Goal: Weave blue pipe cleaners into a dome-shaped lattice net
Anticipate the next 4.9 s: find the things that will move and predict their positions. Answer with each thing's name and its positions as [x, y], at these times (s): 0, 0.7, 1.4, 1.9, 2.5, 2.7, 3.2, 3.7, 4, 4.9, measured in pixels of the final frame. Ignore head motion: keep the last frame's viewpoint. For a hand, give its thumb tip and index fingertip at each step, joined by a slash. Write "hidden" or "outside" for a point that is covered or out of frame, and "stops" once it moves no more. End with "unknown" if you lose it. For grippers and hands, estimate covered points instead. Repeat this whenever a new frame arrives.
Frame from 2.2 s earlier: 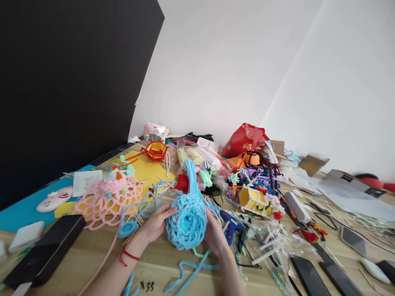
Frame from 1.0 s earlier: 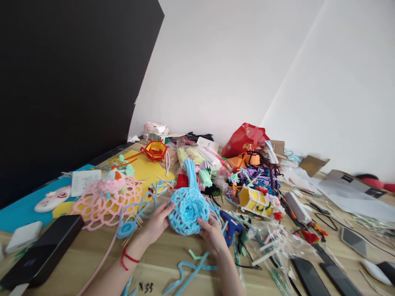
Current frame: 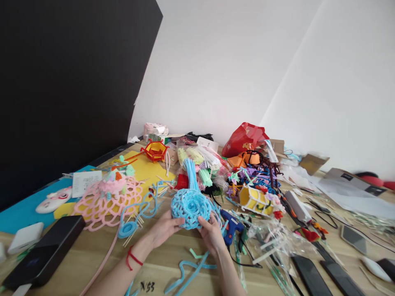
blue woven pipe cleaner dome net: [191, 209] [195, 204] [196, 205] [198, 204] [200, 207] [201, 206] [199, 207] [191, 212] [186, 208] [186, 225]
left hand: [186, 219]/[188, 209] [187, 217]/[184, 209] [184, 215]/[183, 221] [184, 212]/[183, 216] [183, 215]/[184, 220] [184, 214]/[184, 219] [182, 217]/[179, 223] [174, 202]/[184, 208] [171, 204]/[180, 199] [178, 209]/[180, 204]
right hand: [200, 218]/[201, 206] [200, 219]/[204, 203] [191, 224]/[196, 211] [199, 218]/[201, 207] [204, 213]/[208, 204] [204, 213]/[208, 204] [201, 217]/[204, 205] [200, 227]/[199, 213] [199, 228]/[205, 203] [200, 216]/[197, 211]

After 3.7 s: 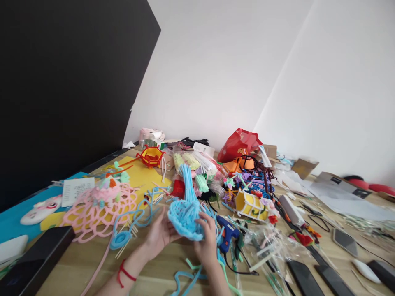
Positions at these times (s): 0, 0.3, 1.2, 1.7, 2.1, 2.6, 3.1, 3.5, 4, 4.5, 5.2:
blue woven pipe cleaner dome net: [188, 219] [182, 215] [182, 232] [180, 234] [181, 233] [185, 230] [186, 225] [186, 224] [186, 228] [184, 235] [184, 224]
left hand: [170, 208]/[180, 215] [167, 211]/[176, 205] [174, 216]/[176, 210] [172, 217]/[173, 217] [174, 218]/[175, 222] [180, 220]/[182, 217] [179, 218]/[179, 210] [179, 218]/[181, 213] [180, 220]/[181, 216] [182, 223]/[181, 220] [176, 219]/[175, 215]
right hand: [196, 234]/[195, 220] [195, 235]/[201, 209] [196, 222]/[194, 218] [193, 223]/[191, 221] [194, 222]/[192, 219] [200, 219]/[199, 216] [198, 219]/[195, 221] [200, 218]/[196, 217] [199, 221]/[198, 218] [196, 223]/[193, 223] [195, 223]/[192, 224]

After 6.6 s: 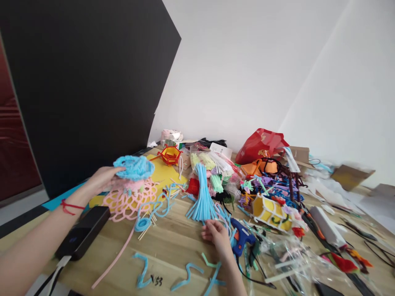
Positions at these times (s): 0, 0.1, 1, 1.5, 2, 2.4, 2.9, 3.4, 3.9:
blue woven pipe cleaner dome net: [134, 168] [135, 172] [134, 161] [132, 172] [130, 175] [132, 176] [134, 158] [132, 177] [124, 179]
left hand: [129, 167]/[128, 169] [132, 172]/[128, 177] [138, 155]/[132, 152] [139, 162]/[128, 163] [137, 165]/[133, 165] [136, 170]/[137, 168] [142, 146]/[135, 148] [144, 164]/[139, 165] [198, 215]/[197, 201]

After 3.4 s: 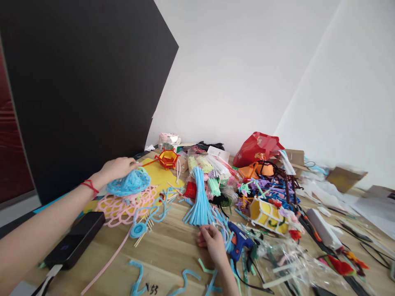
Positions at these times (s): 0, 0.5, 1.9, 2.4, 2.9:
bundle of straight blue pipe cleaners: [201, 199] [201, 199] [200, 193] [203, 187] [206, 180]
left hand: [141, 168]/[136, 169] [195, 219]/[194, 205] [205, 201]/[198, 195] unknown

